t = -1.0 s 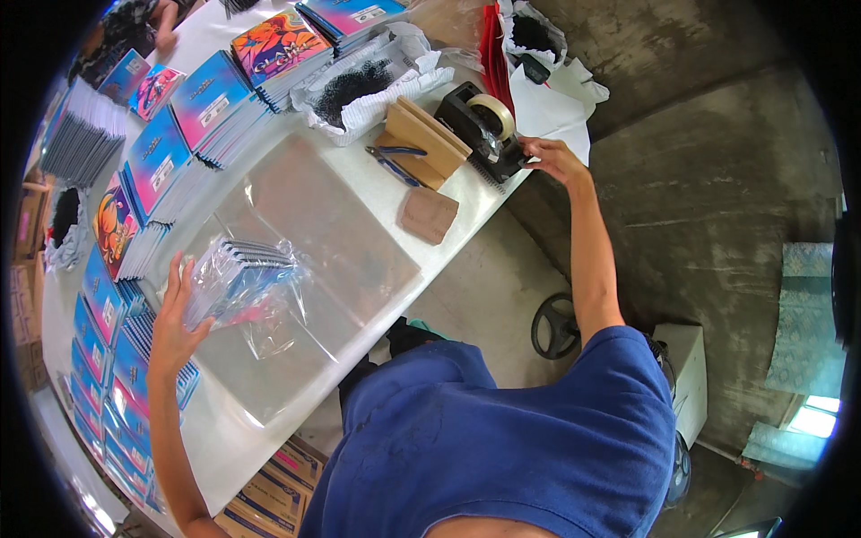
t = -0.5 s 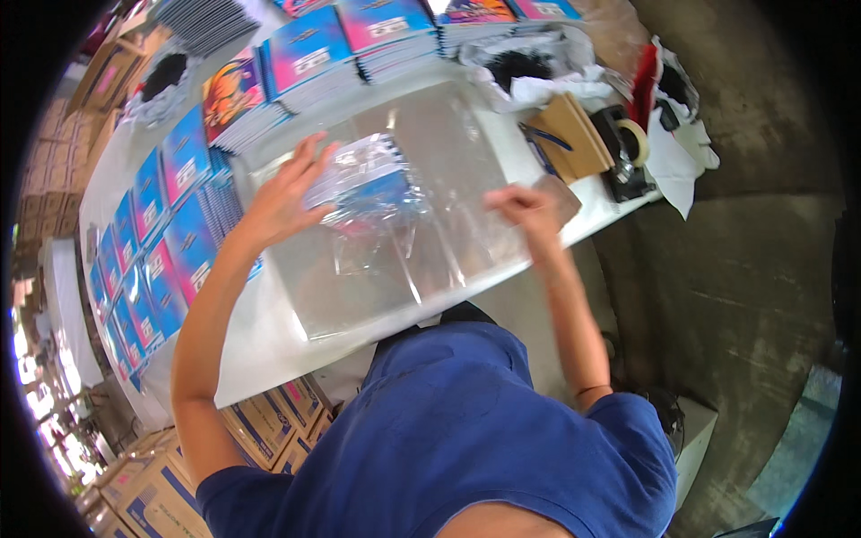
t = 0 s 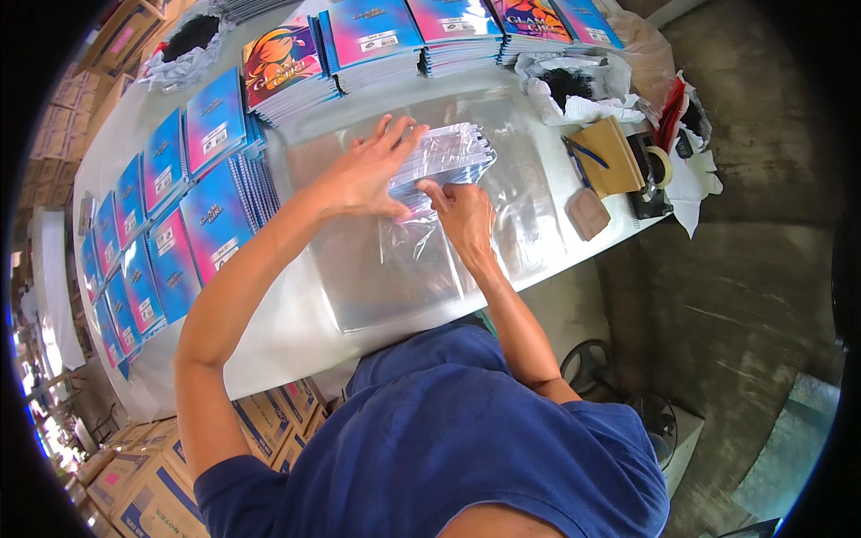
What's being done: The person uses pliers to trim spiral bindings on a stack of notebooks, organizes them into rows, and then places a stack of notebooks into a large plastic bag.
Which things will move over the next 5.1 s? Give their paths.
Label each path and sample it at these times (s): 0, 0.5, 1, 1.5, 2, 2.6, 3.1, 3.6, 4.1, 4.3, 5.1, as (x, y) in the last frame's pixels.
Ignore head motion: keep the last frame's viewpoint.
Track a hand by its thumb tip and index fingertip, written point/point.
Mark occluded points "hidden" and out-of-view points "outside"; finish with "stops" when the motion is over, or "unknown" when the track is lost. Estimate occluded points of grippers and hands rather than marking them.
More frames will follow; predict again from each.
stack of spiral notebooks in a clear plastic bag: (437, 167) (439, 166) (405, 179) (386, 234) (379, 226) (363, 234) (382, 226) (393, 218) (390, 214) stops
left hand: (403, 209)/(421, 127) (277, 161)/(250, 143) (367, 276)/(303, 211) (245, 237)/(250, 143) (350, 267)/(325, 195) (361, 264)/(364, 218) (364, 251)/(362, 210) (362, 256)/(352, 214) (368, 251)/(358, 210) (373, 251)/(369, 210) (347, 256)/(330, 212)
right hand: (420, 190)/(438, 205) (378, 208)/(375, 200) (457, 176)/(422, 103) (496, 237)/(415, 138) (360, 179)/(341, 142) (404, 195)/(347, 156) (435, 219)/(449, 192) (451, 239)/(448, 186) (426, 236)/(424, 200) (402, 245)/(375, 244) (489, 204)/(489, 167)

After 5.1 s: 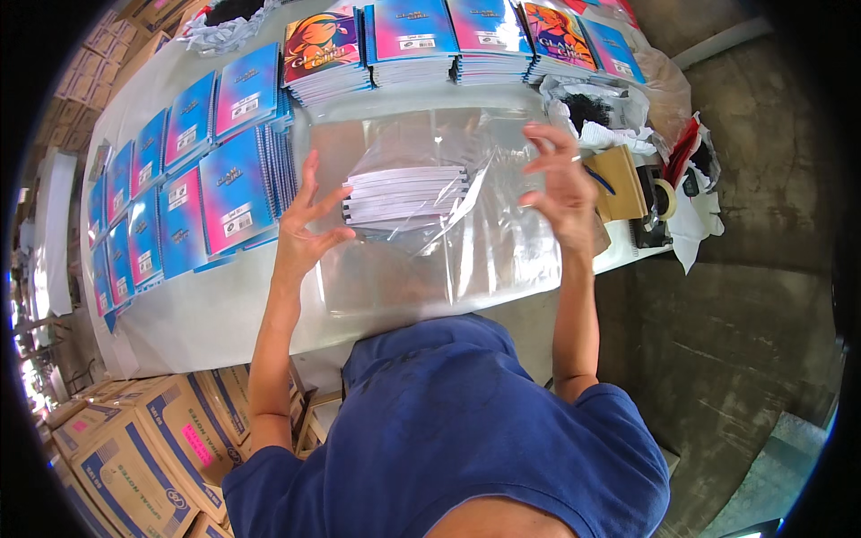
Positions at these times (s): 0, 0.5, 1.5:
left hand: (357, 234)/(348, 190) (384, 238)/(372, 179) (372, 225)/(379, 193)
right hand: (500, 201)/(505, 167) (439, 224)/(435, 197) (437, 214)/(437, 196)

